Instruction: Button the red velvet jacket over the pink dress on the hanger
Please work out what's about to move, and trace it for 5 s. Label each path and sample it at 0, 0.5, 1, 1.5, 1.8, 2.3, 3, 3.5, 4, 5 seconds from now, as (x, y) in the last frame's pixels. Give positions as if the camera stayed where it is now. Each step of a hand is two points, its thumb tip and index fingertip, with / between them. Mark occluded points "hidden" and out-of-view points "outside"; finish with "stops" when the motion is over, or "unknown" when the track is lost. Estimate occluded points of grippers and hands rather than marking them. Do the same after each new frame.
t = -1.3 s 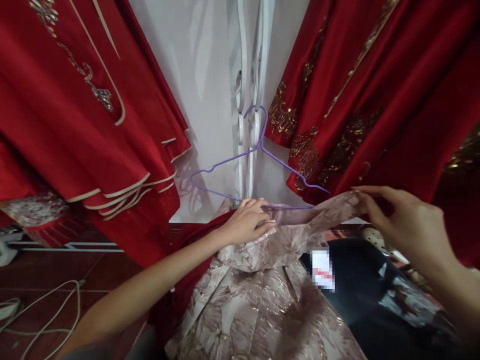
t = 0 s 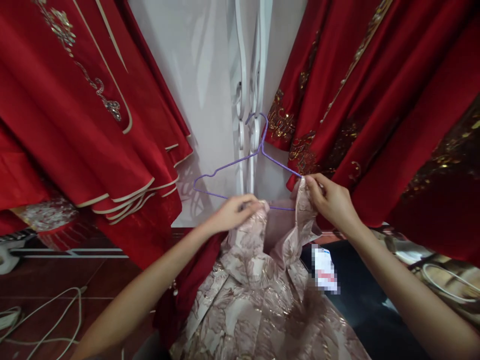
red velvet jacket: (182, 290) (182, 290) (182, 290) (182, 290) (188, 271) (224, 177) (234, 181) (241, 184) (255, 181) (261, 182)
pink brocade dress: (263, 292) (260, 286) (261, 284) (265, 280) (266, 284) (258, 281) (256, 283) stops
left hand: (259, 203)/(260, 207) (198, 197)/(194, 199) (204, 181)/(204, 180) (207, 186)/(206, 187) (201, 234)/(200, 230) (222, 153)/(223, 151) unknown
right hand: (308, 179)/(302, 180) (313, 176)/(310, 176) (313, 176)/(310, 175) (313, 175)/(309, 177) (313, 176)/(311, 178) (310, 177)/(308, 183) (274, 153)/(269, 180) (279, 148)/(269, 186) (282, 163)/(277, 158) (304, 173)/(317, 177)

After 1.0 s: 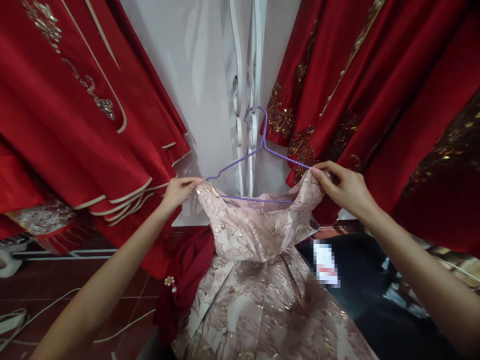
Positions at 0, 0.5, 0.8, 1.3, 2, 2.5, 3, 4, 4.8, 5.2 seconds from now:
red velvet jacket: (186, 275) (186, 275) (187, 271) (219, 177) (232, 179) (241, 181) (254, 178) (259, 179) (263, 185) (265, 177)
left hand: (203, 180)/(203, 179) (206, 185)/(205, 186) (202, 233)/(201, 230) (220, 150)/(221, 149) unknown
right hand: (313, 172)/(310, 171) (313, 172)/(309, 173) (314, 172)/(311, 174) (311, 174)/(309, 179) (273, 149)/(269, 177) (278, 144)/(269, 183) (282, 159)/(276, 155) (305, 170)/(317, 173) (319, 196)/(329, 197) (291, 183)/(294, 181)

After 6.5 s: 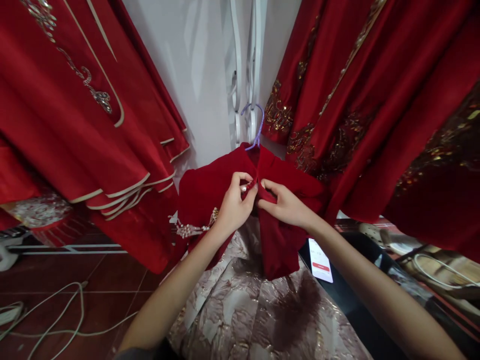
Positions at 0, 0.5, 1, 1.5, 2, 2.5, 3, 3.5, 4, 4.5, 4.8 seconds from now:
left hand: (254, 187)/(251, 183) (244, 200)/(242, 191) (227, 184)/(225, 179) (242, 196)/(243, 190) (247, 199)/(250, 197) (253, 200)/(252, 198) (254, 201)/(254, 200) (255, 203)/(256, 198) (235, 248)/(241, 222) (252, 236)/(256, 224) (270, 265)/(276, 254)
right hand: (259, 201)/(263, 198) (260, 204)/(258, 196) (253, 203)/(256, 195) (255, 198)/(255, 193) (257, 196)/(255, 191) (261, 194)/(259, 189) (259, 197)/(260, 189) (262, 198)/(261, 187) (260, 230)/(260, 214) (257, 232)/(259, 231) (248, 237)/(255, 230)

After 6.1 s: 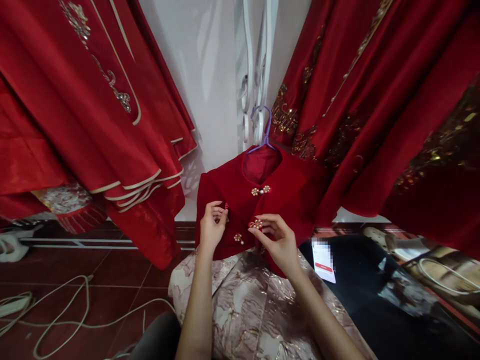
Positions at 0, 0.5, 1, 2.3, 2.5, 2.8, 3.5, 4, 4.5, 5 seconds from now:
left hand: (228, 211)/(222, 204) (228, 208)/(227, 208) (230, 207)/(229, 207) (240, 245)/(246, 235) (241, 238)/(244, 232) (240, 235)/(242, 229) (234, 235)/(237, 233) (234, 235)/(237, 229) (238, 234)/(240, 233) (237, 236)/(241, 234)
right hand: (254, 230)/(257, 219) (252, 221)/(247, 215) (240, 210)/(232, 206) (254, 243)/(253, 236) (252, 238)/(251, 233) (249, 236)/(249, 234) (244, 234)/(243, 230) stops

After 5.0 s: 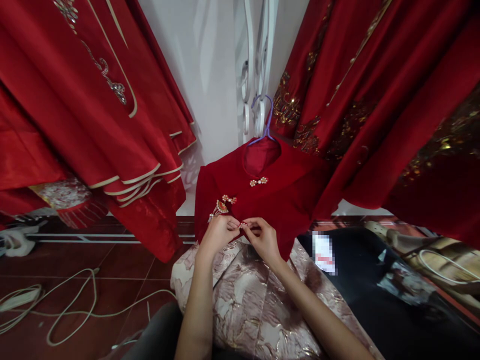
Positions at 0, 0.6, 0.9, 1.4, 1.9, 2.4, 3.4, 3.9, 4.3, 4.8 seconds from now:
red velvet jacket: (257, 198) (257, 199) (257, 199) (256, 198) (256, 200) (257, 200) (261, 202) (261, 202) (259, 203) (260, 185)
left hand: (238, 230)/(242, 228) (234, 227)/(236, 225) (239, 233)/(241, 229) (239, 229)/(239, 228) (232, 208)/(231, 206) (233, 202)/(234, 201) (265, 185)/(265, 185) (255, 184)/(259, 175) (218, 177)/(228, 151) (212, 171)/(218, 164)
right hand: (245, 226)/(244, 223) (264, 213)/(261, 211) (250, 228)/(250, 226) (245, 229)/(248, 228) (251, 233)/(256, 232) (255, 235)/(260, 233) (276, 235)/(271, 233) (271, 214)/(267, 202) (268, 177)/(290, 158) (261, 177)/(283, 163)

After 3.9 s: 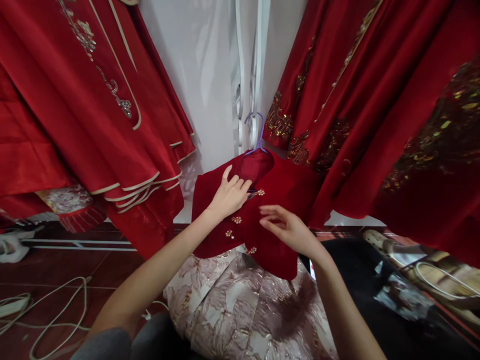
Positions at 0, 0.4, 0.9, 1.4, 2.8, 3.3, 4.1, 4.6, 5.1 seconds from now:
red velvet jacket: (253, 210) (252, 212) (253, 194) (252, 176) (257, 177) (253, 177) (250, 176) (187, 209) (158, 252)
left hand: (248, 193)/(253, 184) (214, 185)/(224, 162) (208, 180)/(214, 173) (207, 175)/(209, 173) (200, 177)/(201, 175) (200, 178)/(202, 177) (195, 177)/(196, 175) (178, 171)/(178, 173) (187, 224)/(183, 231)
right hand: (262, 222)/(259, 211) (260, 187)/(282, 169) (254, 186)/(276, 174) (282, 176)/(294, 167) (330, 158)/(318, 158) (304, 177)/(297, 163) (307, 160)/(302, 160) (286, 171)/(288, 171) (285, 165)/(292, 169)

